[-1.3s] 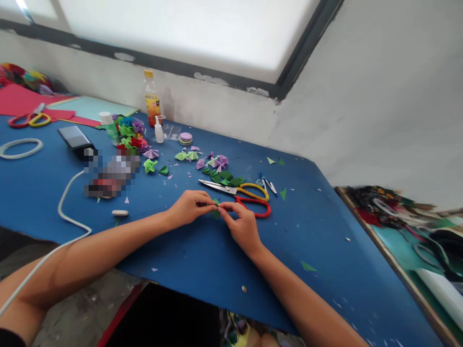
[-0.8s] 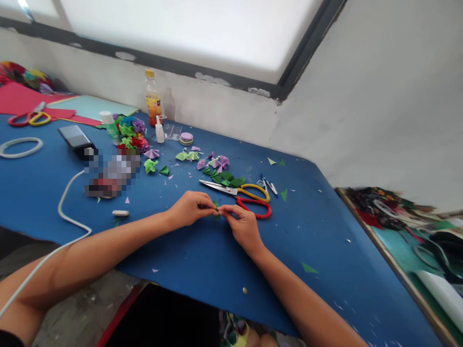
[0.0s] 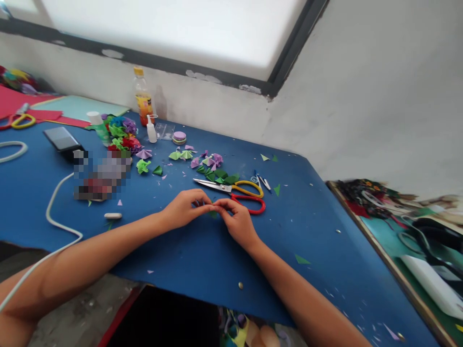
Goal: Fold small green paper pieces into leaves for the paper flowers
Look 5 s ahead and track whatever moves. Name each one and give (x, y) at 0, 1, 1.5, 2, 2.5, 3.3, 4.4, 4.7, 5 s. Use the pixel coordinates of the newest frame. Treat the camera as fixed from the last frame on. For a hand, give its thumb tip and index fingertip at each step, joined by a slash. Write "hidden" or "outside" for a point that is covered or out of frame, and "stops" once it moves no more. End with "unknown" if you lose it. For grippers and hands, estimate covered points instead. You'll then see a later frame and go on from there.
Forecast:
small green paper leaf: (213, 211) (210, 215) (207, 214) (217, 235) (204, 224) stops
right hand: (215, 205)/(211, 205) (224, 215)/(218, 216) unknown

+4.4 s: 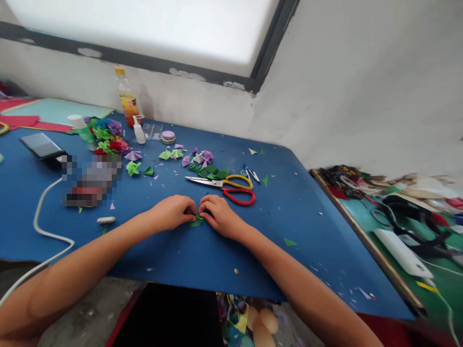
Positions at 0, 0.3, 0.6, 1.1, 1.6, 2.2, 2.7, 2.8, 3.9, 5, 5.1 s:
small green paper leaf: (196, 221) (197, 220) (196, 220) (196, 221) (197, 219) (197, 217) (199, 213) (201, 211) (203, 204) (204, 209) (204, 209)
left hand: (193, 216)/(193, 216) (192, 216)/(194, 216) (192, 216)/(195, 215) (192, 215)/(194, 218) (192, 215)/(193, 218) (193, 215)/(194, 216) (199, 208)/(202, 208) (200, 207)/(201, 209) (200, 204)/(204, 206) (201, 209)/(205, 213) (201, 209)/(205, 211)
right hand: (200, 214)/(199, 214) (201, 213)/(199, 214) (201, 211)/(196, 213) (204, 211)/(197, 215) (208, 209)/(206, 214) (207, 209)/(202, 209) (206, 205)/(202, 206) (207, 205)/(203, 205) (207, 206)/(199, 201) (206, 209)/(200, 208) (206, 209)/(200, 206)

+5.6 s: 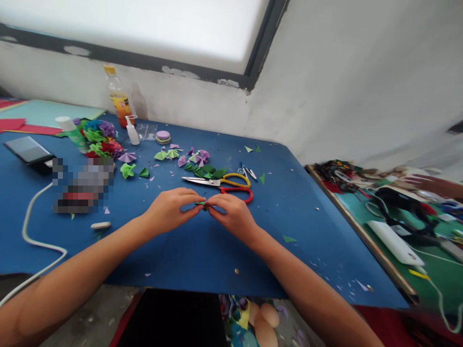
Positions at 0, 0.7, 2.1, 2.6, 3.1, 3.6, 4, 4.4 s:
left hand: (201, 205)/(205, 202) (201, 207)/(208, 205) (201, 206)/(206, 207) (201, 206)/(204, 208) (201, 209)/(200, 210) (204, 206)/(206, 206) (205, 212)/(198, 212) (207, 214)/(203, 208)

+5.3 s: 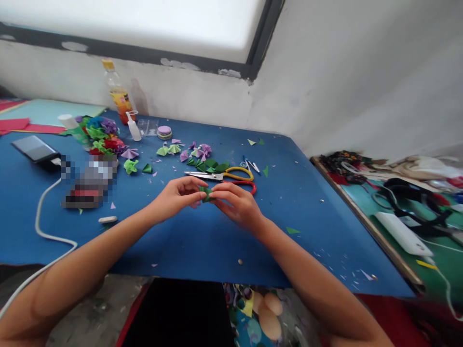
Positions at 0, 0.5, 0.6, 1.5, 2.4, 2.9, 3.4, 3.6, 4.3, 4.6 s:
small green paper leaf: (206, 194) (205, 212) (204, 214) (202, 219) (203, 218) (204, 215) (204, 209) stops
left hand: (207, 195)/(207, 188) (203, 206)/(202, 211) (202, 209)/(201, 214) (198, 213)/(197, 215) (191, 215)/(198, 216) (200, 208)/(201, 210) (205, 202)/(206, 206) stops
right hand: (213, 201)/(208, 197) (208, 207)/(205, 207) (207, 208)/(204, 210) (206, 213)/(204, 215) (217, 213)/(214, 218) (207, 210)/(209, 210) (209, 202)/(211, 204) (210, 201)/(209, 202) (208, 201)/(204, 202) (209, 202)/(205, 203)

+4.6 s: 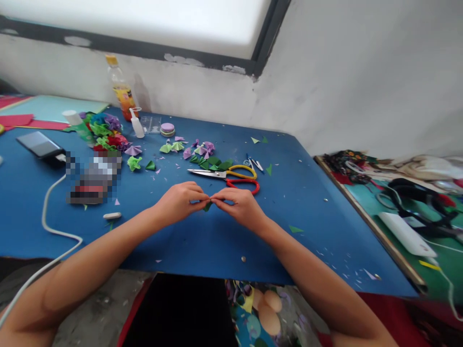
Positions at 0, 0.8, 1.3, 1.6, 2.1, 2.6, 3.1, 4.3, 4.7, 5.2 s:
small green paper leaf: (208, 204) (213, 196) (214, 194) (213, 196) (207, 205) (235, 179) (252, 164) (226, 166) (228, 165) (231, 163)
left hand: (209, 200)/(210, 204) (210, 193)/(213, 192) (211, 194)/(215, 192) (212, 197)/(212, 197) (210, 205)/(202, 208) (207, 206)/(196, 209) (186, 173)/(184, 172) (181, 167)/(183, 160) (210, 207)/(211, 205) (187, 176)/(194, 178)
right hand: (214, 200)/(209, 201) (217, 195)/(214, 195) (218, 193)/(214, 194) (216, 196)/(213, 195) (211, 203)/(207, 204) (208, 203)/(203, 209) (255, 158)/(253, 165) (217, 165)/(219, 163) (220, 167)/(217, 162) (227, 164)/(223, 161)

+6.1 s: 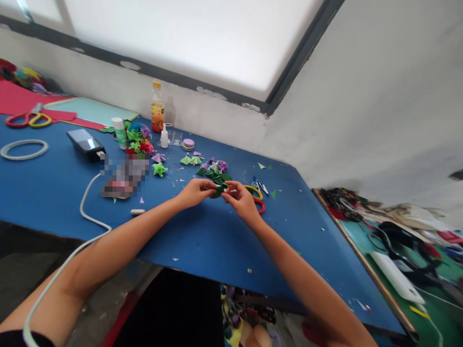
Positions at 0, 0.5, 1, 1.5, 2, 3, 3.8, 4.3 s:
small green paper leaf: (219, 190) (221, 204) (224, 209) (226, 205) (213, 219) stops
left hand: (217, 192)/(219, 190) (219, 206)/(222, 207) (225, 205)/(224, 207) (222, 209)/(228, 200) (214, 213)/(215, 213) (210, 212)/(211, 214) (204, 216)/(209, 216) (211, 212)/(213, 214)
right hand: (221, 193)/(223, 184) (221, 206)/(223, 204) (226, 202)/(226, 203) (231, 198)/(226, 199) (220, 213)/(216, 213) (219, 212)/(214, 212) (227, 212)/(222, 213) (219, 211)/(218, 212)

